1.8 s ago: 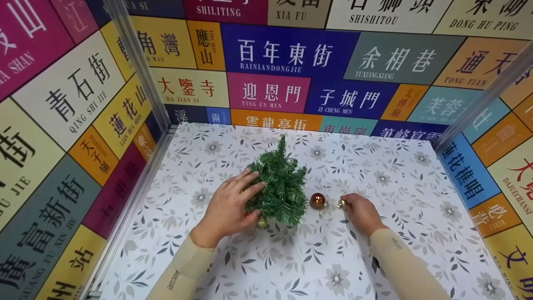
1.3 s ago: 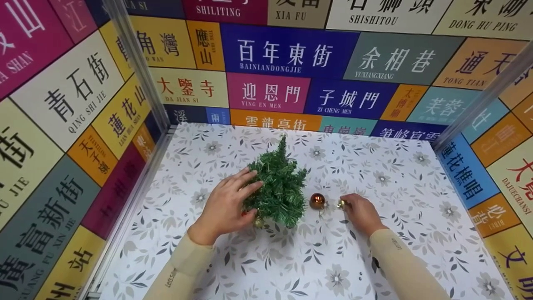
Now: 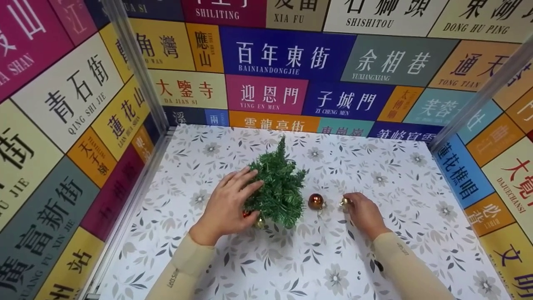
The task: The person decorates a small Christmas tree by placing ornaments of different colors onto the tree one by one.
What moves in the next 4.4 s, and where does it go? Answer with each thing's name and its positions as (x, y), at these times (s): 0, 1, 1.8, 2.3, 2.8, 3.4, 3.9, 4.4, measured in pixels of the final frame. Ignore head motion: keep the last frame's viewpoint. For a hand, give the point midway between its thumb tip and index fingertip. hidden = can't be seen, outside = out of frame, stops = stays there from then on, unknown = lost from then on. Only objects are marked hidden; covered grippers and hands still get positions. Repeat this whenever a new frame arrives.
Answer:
small gold bell ornament: (344, 202) (339, 205) (318, 213) (307, 221) (298, 224) (293, 227) (294, 232) hidden
left hand: (266, 193) (266, 190) (265, 190) (267, 190) (279, 201) (287, 226) (286, 225) (293, 229)
right hand: (349, 196) (344, 201) (324, 210) (313, 217) (304, 220) (299, 224) (298, 227) (299, 232)

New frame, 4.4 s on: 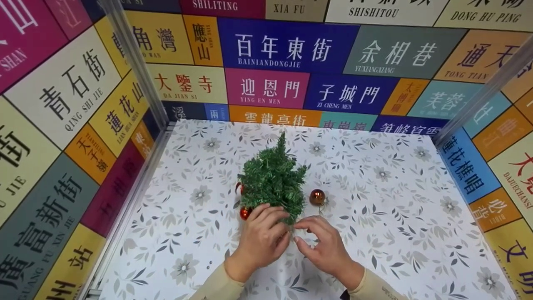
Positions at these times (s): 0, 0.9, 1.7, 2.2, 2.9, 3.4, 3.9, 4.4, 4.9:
left hand: (293, 226) (295, 226) (290, 219) (289, 216) (290, 213) (289, 214) (288, 203) (277, 195) (279, 195)
right hand: (300, 229) (296, 230) (301, 218) (302, 217) (303, 216) (302, 218) (305, 219) (316, 223) (320, 225)

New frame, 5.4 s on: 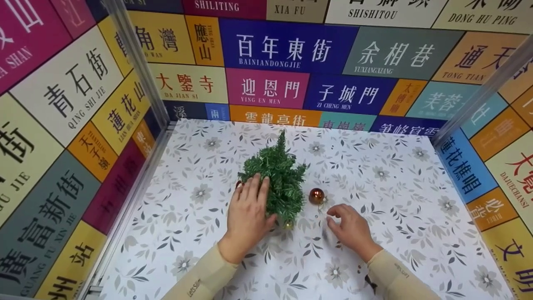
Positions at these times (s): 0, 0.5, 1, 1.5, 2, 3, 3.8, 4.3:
left hand: (278, 193) (278, 194) (278, 195) (279, 197) (279, 196) (269, 193) (259, 190) (256, 189)
right hand: (333, 212) (335, 195) (323, 190) stops

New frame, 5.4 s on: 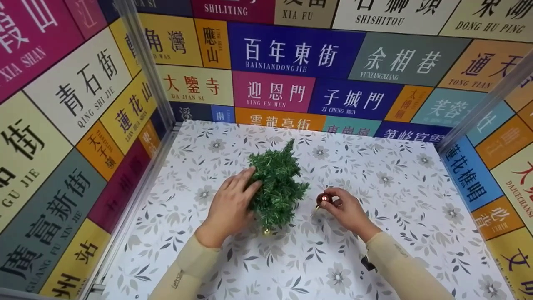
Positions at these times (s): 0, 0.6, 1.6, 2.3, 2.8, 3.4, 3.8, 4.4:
shiny bronze ball ornament: (324, 200) (316, 203) (305, 207) (298, 212) (296, 215) (299, 221) (295, 224) (289, 232)
left hand: (261, 191) (263, 194) (268, 195) (291, 211) (289, 209) (285, 208) (289, 211) (289, 211)
right hand: (328, 194) (321, 197) (312, 201) (308, 206) (306, 210) (307, 214) (306, 217) (297, 216)

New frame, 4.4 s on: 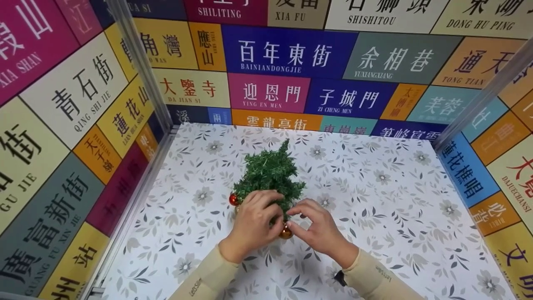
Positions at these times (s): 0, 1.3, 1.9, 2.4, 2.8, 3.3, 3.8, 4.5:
left hand: (285, 210) (278, 203) (277, 197) stops
right hand: (293, 215) (290, 207) (290, 200) (289, 198) (289, 206) (290, 203) (291, 203) (296, 203)

